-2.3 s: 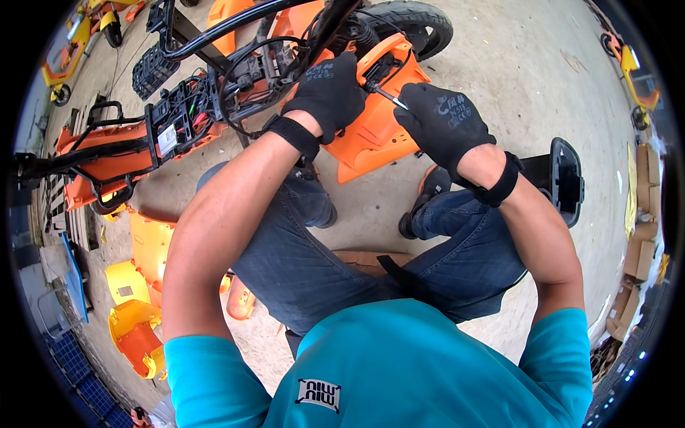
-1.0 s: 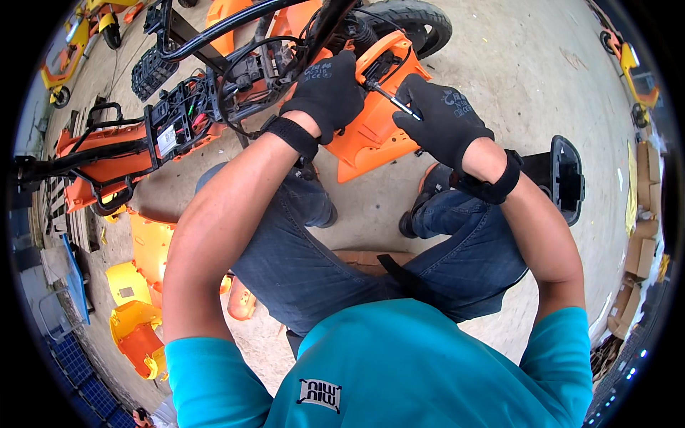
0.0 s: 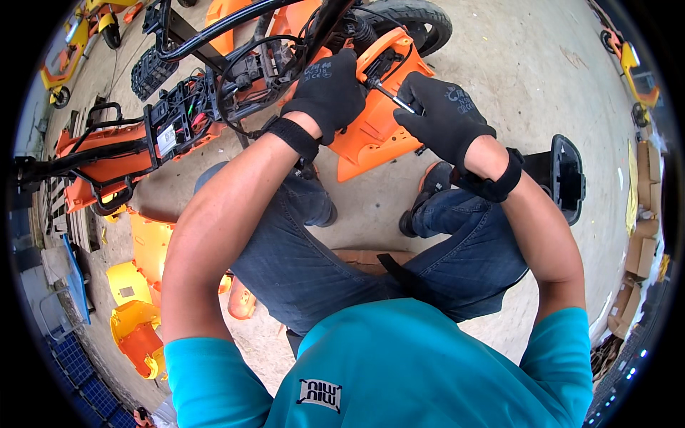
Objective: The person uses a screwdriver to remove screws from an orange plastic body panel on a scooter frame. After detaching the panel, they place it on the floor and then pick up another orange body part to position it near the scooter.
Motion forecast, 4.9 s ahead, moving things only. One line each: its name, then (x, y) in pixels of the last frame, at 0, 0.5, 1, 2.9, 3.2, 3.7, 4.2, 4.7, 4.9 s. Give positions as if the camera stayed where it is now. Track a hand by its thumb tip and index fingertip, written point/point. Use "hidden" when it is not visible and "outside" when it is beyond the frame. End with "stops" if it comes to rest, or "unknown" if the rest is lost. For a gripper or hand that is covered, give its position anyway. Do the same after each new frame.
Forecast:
orange tail-light panel: (375, 110) (375, 110) (375, 109) (386, 134) (385, 134) (393, 128) (422, 105) (411, 88) (393, 87)
metal screwdriver tool: (396, 101) (389, 96) (391, 97) (408, 74) (422, 59) (445, 75) (463, 59) (403, 85) (382, 119)
left hand: (360, 85)/(352, 67) (359, 85)/(353, 68) (357, 85)/(352, 66) (363, 114)/(359, 108) (360, 114)/(360, 105) (365, 105)/(377, 82) (356, 100)/(348, 87) (380, 44)/(393, 57) (382, 67)/(390, 72)
right hand: (405, 114)/(409, 99) (400, 107)/(412, 118) (400, 111)/(409, 109) (397, 87)/(393, 84) (418, 74)/(417, 64) (430, 92)/(430, 86) (457, 70)/(459, 65) (431, 94)/(424, 82) (413, 122)/(405, 110)

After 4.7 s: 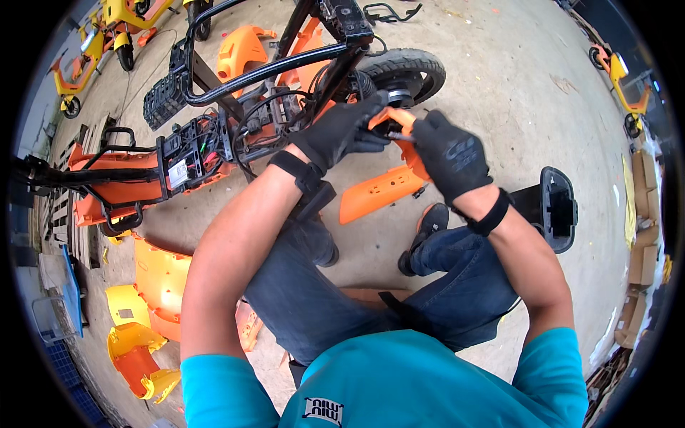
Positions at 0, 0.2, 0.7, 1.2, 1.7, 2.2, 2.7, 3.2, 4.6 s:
orange tail-light panel: (407, 139) (390, 139) (407, 116) (403, 98) (397, 90) (404, 72) (422, 51) (404, 44) (330, 0)
metal screwdriver tool: (400, 137) (382, 168) (410, 142) (435, 121) (434, 115) (453, 108) (469, 90) (448, 72) (433, 17)
left hand: (380, 100)/(392, 110) (382, 121)/(389, 125) (385, 120)/(388, 98) (390, 104)/(394, 73) (394, 103)/(396, 79) (401, 108)/(388, 88) (395, 113)/(388, 109) (382, 116)/(376, 113) (381, 119)/(377, 116)
right hand: (425, 144)/(419, 133) (409, 170)/(402, 160) (403, 147)/(415, 146) (423, 123)/(425, 142) (428, 112)/(420, 112) (445, 104)/(442, 110) (455, 88)/(456, 94) (432, 68)/(440, 77) (410, 17)/(401, 15)

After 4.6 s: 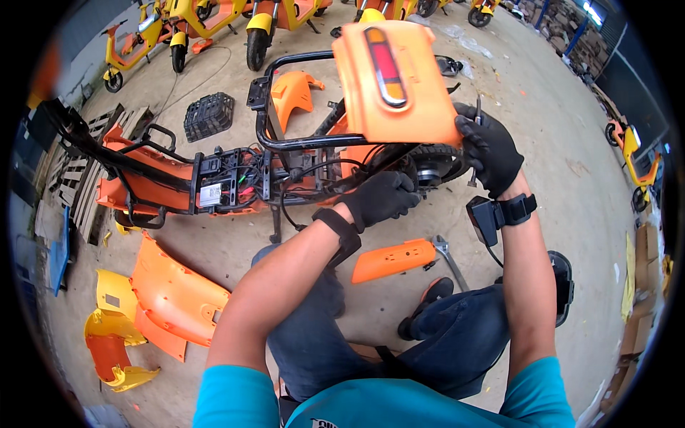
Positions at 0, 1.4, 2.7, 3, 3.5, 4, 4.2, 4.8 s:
metal screwdriver tool: (477, 120) (471, 185) (461, 216) (460, 216) (460, 216) (452, 215) (449, 214) (450, 222)
left hand: (418, 200)/(413, 195) (407, 196)/(407, 191) (416, 204)/(405, 199) (415, 198)/(405, 194) (420, 191)/(410, 186) (404, 264)/(427, 121) (337, 302)/(343, 157) (326, 263)/(321, 181)
right hand: (460, 118)/(453, 112) (467, 194)/(462, 193) (460, 224)/(458, 224) (460, 222)/(458, 223) (456, 221)/(458, 223) (450, 218)/(450, 219) (448, 219)/(449, 221) (453, 227)/(450, 224)

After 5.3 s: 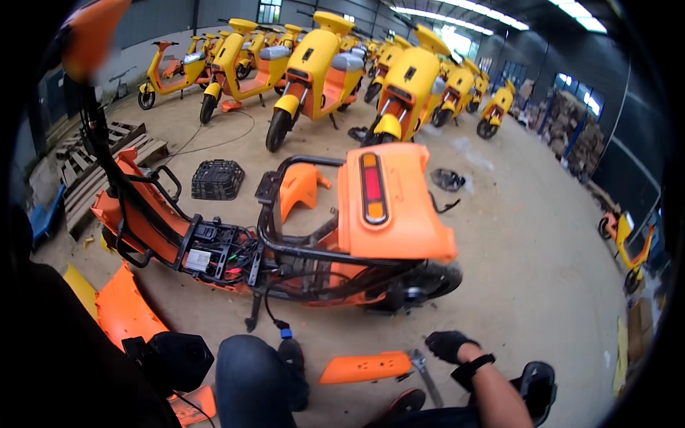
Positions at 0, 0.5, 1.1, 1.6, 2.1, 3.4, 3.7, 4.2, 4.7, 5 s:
metal screwdriver tool: (428, 338) (431, 335) (425, 330) (475, 292) (485, 238) (438, 212) (476, 186) (438, 169) (372, 166) (366, 157)
left hand: (305, 353)/(312, 294) (286, 360)/(290, 291) (178, 346)/(127, 218) (202, 275)/(191, 254) (186, 279)/(174, 259) (212, 183)/(200, 180) (242, 199)/(230, 197) (231, 222)/(220, 224) (228, 186)/(210, 191) (240, 182)/(225, 187)
right hand: (430, 343)/(429, 340) (430, 341)/(431, 339) (431, 338)/(432, 339) (469, 293)/(467, 293) (473, 237)/(469, 243) (434, 218)/(440, 223) (471, 198)/(470, 197) (435, 174)/(436, 181) (378, 165)/(379, 161) (369, 156)/(372, 157)

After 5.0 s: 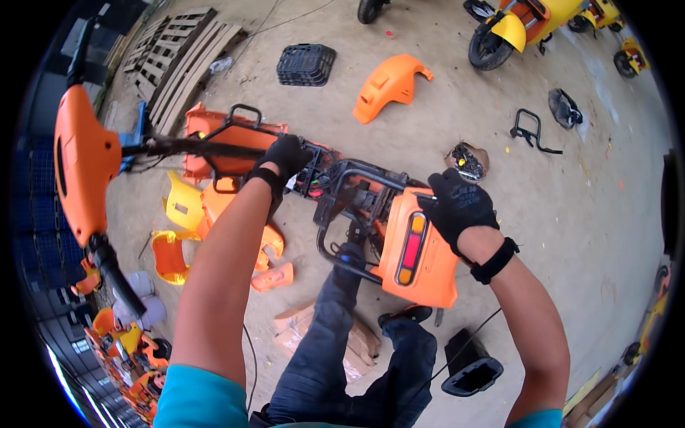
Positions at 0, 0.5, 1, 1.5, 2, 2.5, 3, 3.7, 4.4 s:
metal screwdriver tool: (425, 197) (386, 201) (395, 120) (399, 64) (467, 120) (528, 308) (484, 383) outside (615, 290)
left hand: (309, 156)/(296, 156) (331, 141)/(321, 140) (356, 136)/(347, 133) (306, 169)/(294, 159) (311, 176)/(306, 171) (297, 279)/(290, 277) (297, 299)/(290, 299) (390, 290)/(376, 290) (448, 306)/(440, 315)
right hand: (425, 204)/(435, 191) (387, 202)/(396, 193) (387, 208)/(387, 202) (389, 56)/(387, 67) (464, 125)/(464, 133) (522, 311)/(521, 320) (478, 388)/(476, 390) outside (613, 292)/(609, 298)

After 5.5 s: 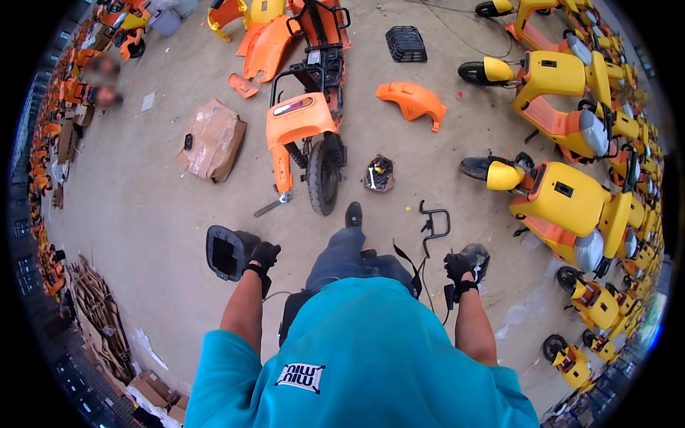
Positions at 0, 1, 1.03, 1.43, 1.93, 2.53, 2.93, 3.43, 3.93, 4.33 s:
metal screwdriver tool: (451, 255) (450, 123) (449, 122) (432, 130) hidden hidden hidden hidden hidden hidden
orange curved fender: (413, 102) (413, 102) (413, 102) (413, 102) (417, 101) (430, 113) (422, 141) (391, 172) (350, 198) (308, 196)
left hand: (279, 245)/(276, 255) (338, 232)/(338, 236) (344, 231)/(343, 235) (365, 233)/(364, 236) (371, 214)/(372, 218) (351, 217)/(350, 218) (347, 208)/(339, 205) (362, 215)/(351, 208) (334, 232)/(324, 227) (287, 223)/(287, 229)
right hand: (447, 256)/(445, 262) (450, 117)/(444, 121) (450, 115)/(444, 118) (439, 122)/(433, 121) (440, 114)/(436, 114) (468, 119)/(461, 120) (472, 138)/(465, 142) (421, 165)/(411, 174) (366, 180)/(365, 198) (328, 177)/(323, 193)

